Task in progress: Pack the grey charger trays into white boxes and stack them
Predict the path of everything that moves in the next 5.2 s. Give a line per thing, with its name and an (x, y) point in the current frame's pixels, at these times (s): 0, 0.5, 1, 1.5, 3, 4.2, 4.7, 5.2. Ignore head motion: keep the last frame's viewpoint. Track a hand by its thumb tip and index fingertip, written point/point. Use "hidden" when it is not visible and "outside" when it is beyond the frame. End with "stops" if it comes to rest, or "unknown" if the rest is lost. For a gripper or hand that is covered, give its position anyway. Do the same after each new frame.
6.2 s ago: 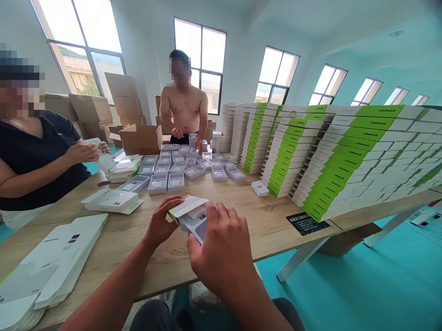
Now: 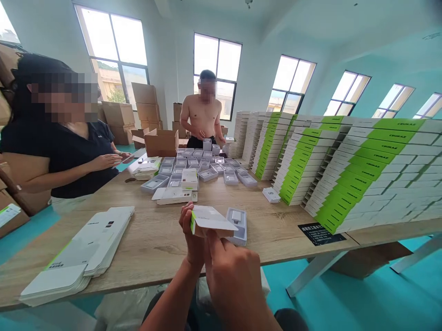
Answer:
white and green box: (213, 222) (202, 219) (207, 218) (212, 216) hidden (210, 244) (216, 255) (226, 259)
grey charger tray: (237, 225) (234, 225) (232, 241) (234, 260) (253, 238) (242, 258) (247, 266) (230, 258)
right hand: (214, 243)/(210, 232) (246, 239)/(237, 231) (240, 265)/(230, 237) (243, 278)/(232, 251) (249, 243)/(258, 235) (256, 276)/(242, 237) (241, 277)/(238, 242) (246, 277)/(258, 240)

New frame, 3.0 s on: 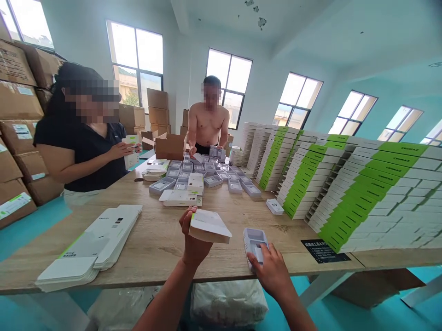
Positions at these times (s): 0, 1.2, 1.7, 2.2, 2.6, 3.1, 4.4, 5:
white and green box: hidden (215, 249) (221, 260) (233, 264) (248, 270) (233, 256) (233, 257) (255, 231)
grey charger tray: (256, 248) (248, 265) (252, 274) (238, 262) (251, 266) (235, 245) hidden hidden
right hand: (252, 253)/(261, 246) (260, 285)/(248, 245) (244, 285)/(243, 249) (251, 283)/(265, 247) (260, 285)/(265, 266) (246, 260)/(243, 248) (245, 254)/(242, 252) (265, 260)/(262, 225)

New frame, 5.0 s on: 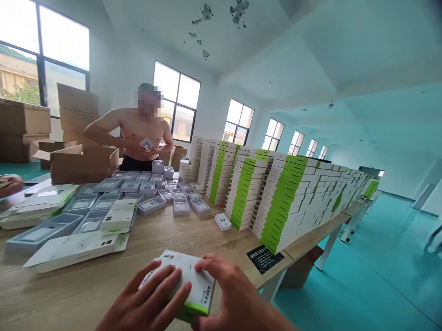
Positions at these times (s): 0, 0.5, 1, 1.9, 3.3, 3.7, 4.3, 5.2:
white and green box: (185, 280) (261, 156) hidden hidden hidden hidden hidden hidden
white and green box: (76, 249) (76, 249) (76, 249) (84, 252) (119, 264) (109, 250) (123, 253) (143, 256)
small white leaflet: hidden hidden hidden hidden hidden hidden (222, 222) (146, 263)
right hand: (196, 325)/(196, 265) (254, 154)/(257, 152) (160, 247)/(163, 250) (159, 250)/(164, 259) (132, 280)/(136, 263) (186, 232)/(184, 230) (224, 232)/(221, 225) (157, 274)/(138, 266)

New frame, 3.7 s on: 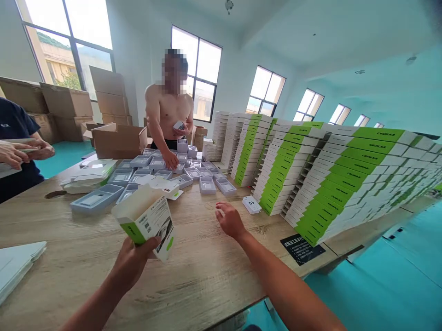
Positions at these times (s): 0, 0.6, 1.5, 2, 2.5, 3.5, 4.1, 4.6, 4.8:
white and green box: (147, 222) (158, 227) (175, 232) (171, 228) (169, 222) (170, 236) (186, 243) (190, 263) (197, 311)
grey charger tray: (207, 185) (207, 185) (207, 185) (207, 185) (207, 186) (211, 281) (213, 261) (194, 258) (202, 257)
small white leaflet: hidden (251, 204) (185, 246) hidden hidden hidden hidden hidden hidden
left hand: (163, 235)/(160, 220) (164, 228)/(162, 219) (165, 239)/(167, 227) (164, 235)/(162, 224) (158, 234)/(160, 219) (161, 244)/(164, 228) (170, 248)/(180, 234) (181, 271)/(189, 249) (184, 293)/(176, 249)
right hand: (216, 212)/(213, 210) (253, 215)/(250, 207) (197, 258)/(178, 250) (207, 203)/(203, 197) (205, 188)/(205, 183) (221, 301)/(213, 268) (206, 267)/(212, 243) (206, 272)/(219, 235) (216, 285)/(229, 250)

